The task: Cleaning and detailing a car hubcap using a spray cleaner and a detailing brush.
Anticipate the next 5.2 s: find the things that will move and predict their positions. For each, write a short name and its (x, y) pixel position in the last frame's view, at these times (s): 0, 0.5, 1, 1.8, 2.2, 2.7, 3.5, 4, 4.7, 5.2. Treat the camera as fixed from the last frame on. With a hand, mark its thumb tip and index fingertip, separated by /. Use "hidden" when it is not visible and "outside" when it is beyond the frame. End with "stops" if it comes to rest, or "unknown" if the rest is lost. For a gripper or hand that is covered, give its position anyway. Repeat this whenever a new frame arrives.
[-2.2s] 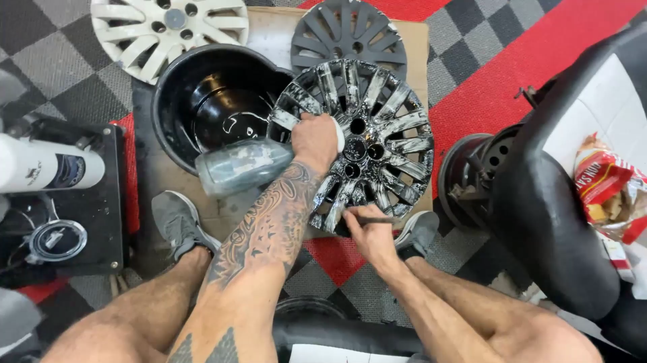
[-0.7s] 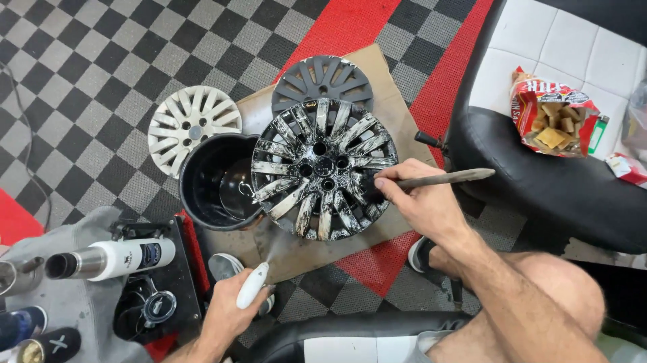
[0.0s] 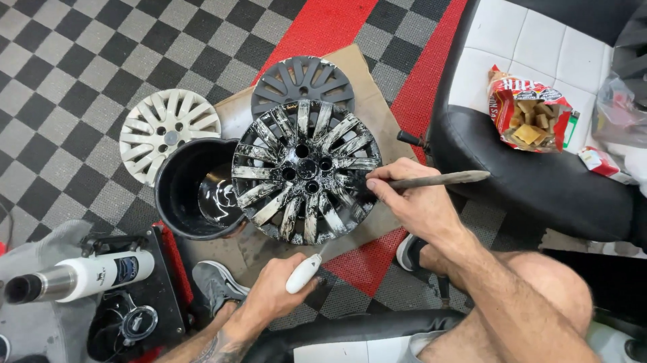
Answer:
clear spray bottle with white trigger head: (301, 276) (210, 233) (239, 233) (236, 229) (240, 228) (234, 228) (236, 226) (233, 226) (230, 226) (228, 228)
long-handled detailing brush: (420, 182) (369, 211) (351, 197) (346, 204) (359, 219) (360, 228) (364, 231) (371, 221) (371, 184) (385, 192)
left hand: (318, 281)/(310, 274) (291, 197)/(275, 171) (288, 182)/(268, 162) (280, 175)/(268, 155) (278, 173)/(269, 155) (273, 170)/(263, 156) (277, 172)/(269, 157) (278, 174)/(267, 155) (279, 176)/(266, 155) (279, 179)/(266, 159)
right hand: (370, 183)/(370, 181) (347, 221)/(343, 214) (332, 206)/(330, 204) (330, 217)/(329, 214) (334, 220)/(333, 218) (348, 230)/(346, 225) (348, 231)/(345, 228) (350, 221)/(348, 218) (362, 193)/(364, 190) (365, 197)/(369, 198)

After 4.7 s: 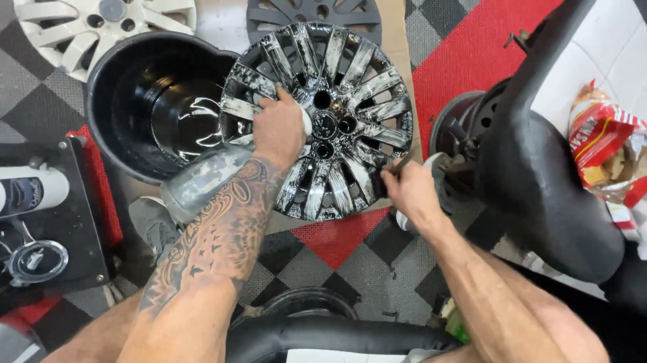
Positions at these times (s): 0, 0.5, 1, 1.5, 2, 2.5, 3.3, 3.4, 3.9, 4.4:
long-handled detailing brush: (396, 166) (413, 182) (393, 194) (377, 198) (440, 189) (415, 208) (414, 139) (404, 134) (385, 126) (413, 150)
right hand: (383, 174)/(384, 171) (387, 182)/(390, 183) (379, 193)/(382, 189) (358, 181)/(360, 180) (409, 173)/(414, 175) (382, 196)/(387, 198) (393, 149)/(403, 144) (393, 150)/(402, 142) (370, 132)/(379, 134) (380, 142)/(388, 141)

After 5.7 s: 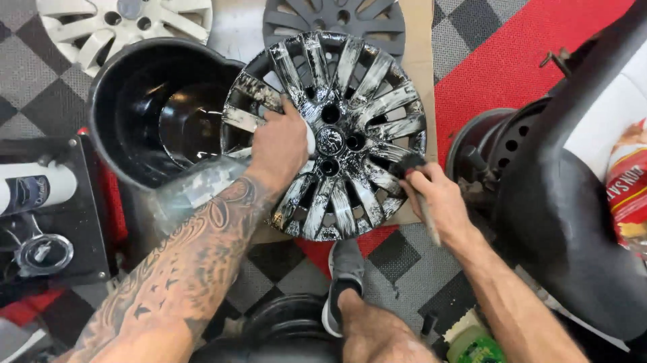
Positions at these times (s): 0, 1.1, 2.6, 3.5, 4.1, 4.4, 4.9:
clear spray bottle with white trigger head: (202, 193) (316, 207) (304, 195) (302, 194) (315, 191) (316, 173) (218, 144)
long-handled detailing brush: (421, 200) (478, 204) (406, 221) (416, 234) (445, 193) (444, 172) (477, 177)
left hand: (299, 143)/(286, 103) (337, 224)/(328, 193) (336, 207)/(319, 206) (338, 212)/(309, 212) (351, 217)/(327, 209) (339, 193)/(316, 184) (321, 155)/(328, 130)
right hand: (402, 185)/(409, 185) (439, 182)/(445, 192) (386, 189)/(370, 212) (391, 203)/(371, 222) (380, 181)/(401, 175) (373, 160)/(395, 155) (437, 157)/(447, 165)

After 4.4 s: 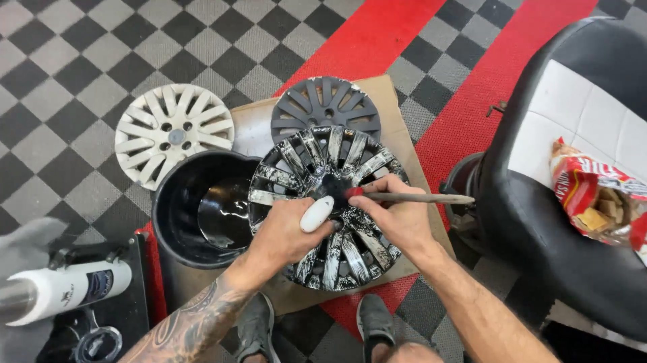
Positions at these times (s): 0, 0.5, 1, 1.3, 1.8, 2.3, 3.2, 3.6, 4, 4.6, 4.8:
clear spray bottle with white trigger head: (314, 216) (244, 212) (244, 222) (247, 224) (246, 227) (245, 226) (246, 222) (247, 223) (248, 222) (245, 226) (244, 227)
long-handled detailing brush: (402, 197) (444, 203) (403, 208) (416, 200) (424, 179) (413, 185) (413, 188) (416, 209) (412, 170) (416, 161) (406, 159)
left hand: (333, 226)/(317, 224) (320, 207)/(323, 190) (318, 196)/(323, 182) (317, 202)/(324, 184) stops
right hand: (351, 198)/(367, 193) (411, 195)/(421, 199) (373, 197)/(374, 199) (404, 191)/(410, 194) (405, 180)/(411, 178) (391, 192)/(395, 188) (396, 193)/(401, 190) (390, 195)/(393, 192) (386, 175)/(390, 174) (388, 164)/(393, 164) (386, 165)/(389, 162)

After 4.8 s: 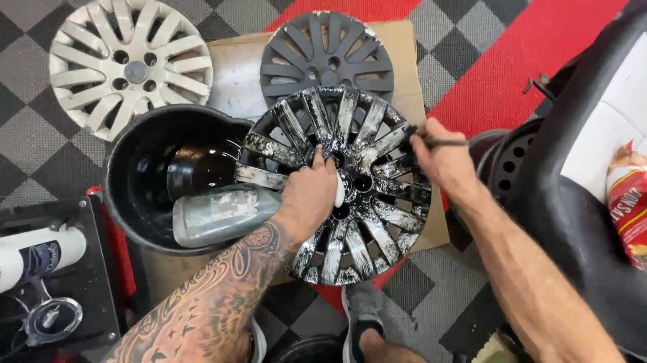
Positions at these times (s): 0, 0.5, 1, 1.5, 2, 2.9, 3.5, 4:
long-handled detailing brush: (437, 142) (430, 154) (412, 162) (435, 176) (463, 203) (457, 221) (446, 130) (453, 123)
right hand: (409, 145)/(414, 143) (401, 152)/(404, 148) (390, 159)/(391, 151) (414, 183)/(413, 182) (441, 191)/(437, 185) (432, 211)/(426, 207) (406, 135)/(402, 136) (429, 123)/(427, 126)

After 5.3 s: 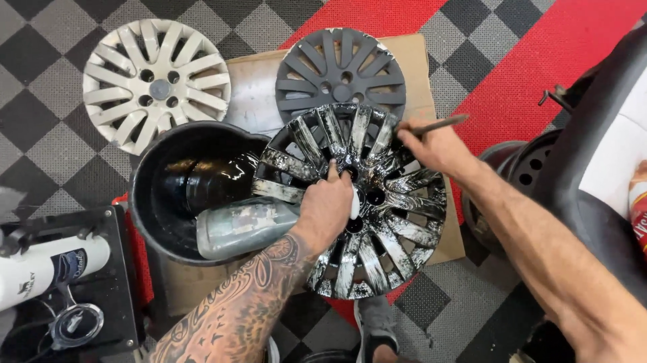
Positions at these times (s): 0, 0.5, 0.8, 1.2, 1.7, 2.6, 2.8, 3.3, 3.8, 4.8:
clear spray bottle with white trigger head: (253, 226) (252, 224) (253, 225) (250, 226) (251, 229) (254, 226) (251, 225) (318, 251) (234, 276) (234, 246)
long-handled detailing brush: (430, 126) (431, 126) (424, 150) (441, 127) (443, 117) (404, 148) (413, 113) (477, 160) (483, 165) (409, 129)
left hand: (335, 197)/(341, 180) (334, 196)/(341, 178) (335, 198)/(342, 180) (332, 201)/(341, 180) (333, 200)/(341, 181) (338, 199)/(344, 180) (332, 206)/(343, 180) (345, 267)/(318, 262) (268, 277)/(249, 279) (320, 211)/(324, 182)
right hand: (399, 139)/(397, 139) (400, 135)/(399, 131) (393, 153)/(390, 148) (418, 124)/(417, 120) (413, 121)/(413, 117) (377, 159)/(372, 160) (388, 128)/(386, 125) (429, 155)/(420, 151) (434, 160)/(425, 154) (377, 136)/(388, 140)

